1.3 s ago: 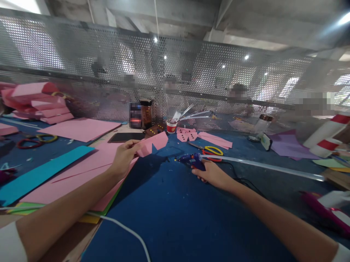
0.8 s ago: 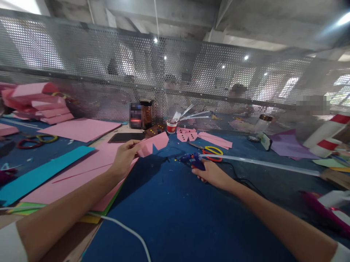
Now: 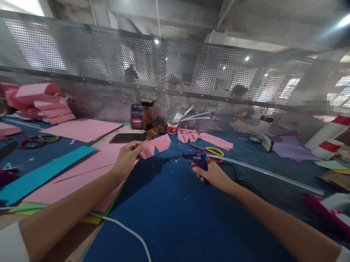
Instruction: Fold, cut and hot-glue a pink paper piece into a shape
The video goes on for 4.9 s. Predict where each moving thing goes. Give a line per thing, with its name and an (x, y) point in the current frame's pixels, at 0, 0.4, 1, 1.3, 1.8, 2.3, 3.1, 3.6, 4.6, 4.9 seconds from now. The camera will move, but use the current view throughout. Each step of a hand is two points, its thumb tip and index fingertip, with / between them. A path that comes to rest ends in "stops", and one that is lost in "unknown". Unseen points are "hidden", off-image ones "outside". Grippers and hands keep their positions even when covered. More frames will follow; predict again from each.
pink notched paper piece: (155, 145) (158, 147) (165, 157) (166, 157) (168, 158) stops
blue hot glue gun: (197, 157) (198, 156) (200, 156) (202, 160) (200, 165) (197, 166) stops
left hand: (149, 146)/(147, 146) (150, 148)/(151, 146) (158, 155)/(156, 158) (158, 155)/(158, 158) (161, 156)/(158, 160) stops
right hand: (193, 168)/(193, 166) (192, 167)/(191, 166) (193, 168)/(192, 165) (195, 171)/(194, 168) (195, 174)/(195, 170) (194, 174)/(196, 171) stops

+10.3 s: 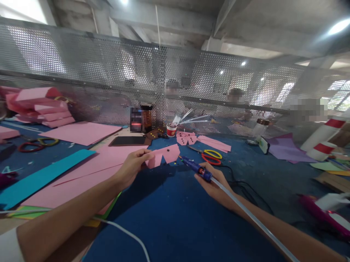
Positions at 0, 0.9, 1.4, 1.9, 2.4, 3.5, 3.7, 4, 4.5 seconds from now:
pink notched paper piece: (163, 154) (161, 151) (165, 155) (169, 158) (173, 164) (174, 166) (175, 167) (173, 168) (171, 175)
blue hot glue gun: (198, 168) (201, 165) (199, 170) (200, 176) stops
left hand: (156, 155)/(153, 159) (154, 152)/(152, 154) (158, 155)/(155, 158) (159, 157)/(158, 162) (164, 162)/(161, 168) (166, 165)/(164, 169) (166, 164)/(167, 164) (163, 162)/(166, 157) (170, 173)/(171, 171)
right hand: (197, 176)/(197, 170) (204, 172)/(204, 163) (207, 176)/(202, 165) (197, 165)/(196, 158) (186, 166)/(187, 164) (189, 169)/(187, 167) (188, 168)/(187, 167) (187, 169)/(187, 168) (184, 174)/(184, 173)

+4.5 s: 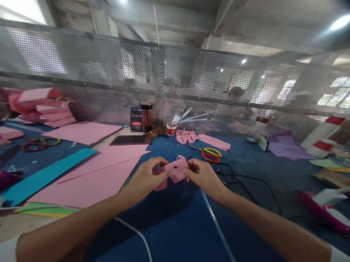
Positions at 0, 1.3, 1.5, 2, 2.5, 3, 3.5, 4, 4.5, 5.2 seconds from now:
pink notched paper piece: (170, 172) (168, 175) (167, 175) (167, 175) (167, 173) (164, 171) (162, 176) stops
left hand: (169, 170)/(170, 168) (171, 173)/(168, 178) (172, 173)/(168, 178) (171, 173)/(168, 178) (170, 172)/(167, 176) (168, 168)/(164, 174) stops
right hand: (183, 171)/(183, 171) (183, 170)/(183, 172) (184, 170)/(183, 172) (186, 169)/(185, 171) (189, 164)/(188, 166) (194, 159)/(192, 161) (203, 150)/(201, 154) (221, 141)/(220, 144) (247, 153)/(245, 155) (295, 190)/(294, 193)

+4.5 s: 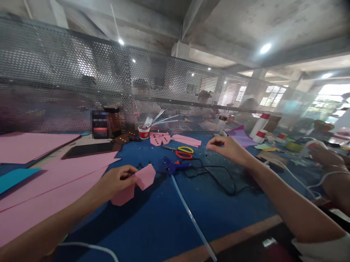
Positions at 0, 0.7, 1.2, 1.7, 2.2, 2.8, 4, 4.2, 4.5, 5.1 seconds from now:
pink notched paper piece: (135, 182) (135, 182) (134, 182) (136, 181) (132, 176) (111, 166) (108, 165) (108, 165) (108, 165) (119, 172)
blue hot glue gun: (173, 166) (173, 166) (173, 166) (172, 167) (174, 159) (165, 153) (166, 161) stops
left hand: (139, 178)/(138, 177) (140, 177)/(138, 177) (140, 177)/(138, 175) (140, 177)/(140, 177) (134, 171)/(136, 173) (115, 160)/(115, 161) (112, 160)/(111, 159) (112, 161)/(111, 159) (112, 161)/(112, 159) (123, 166)/(125, 166)
right hand: (208, 146)/(207, 148) (236, 168)/(237, 170) (253, 216)/(250, 217) (186, 169)/(179, 164) (186, 163)/(177, 154) (163, 161)/(164, 161) (166, 167)/(169, 167) (166, 167)/(169, 167) (165, 167)/(170, 168) (161, 168)/(162, 167)

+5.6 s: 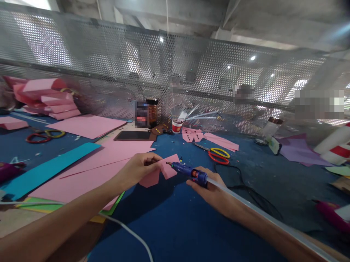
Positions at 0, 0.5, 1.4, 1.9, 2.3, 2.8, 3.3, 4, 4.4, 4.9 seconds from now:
right hand: (189, 181)/(190, 180) (190, 183)/(188, 178) (191, 182)/(193, 180) (192, 179)/(194, 181) (192, 181)/(193, 182) (190, 185)/(194, 185) (188, 186)/(193, 188) (188, 184)/(194, 186) stops

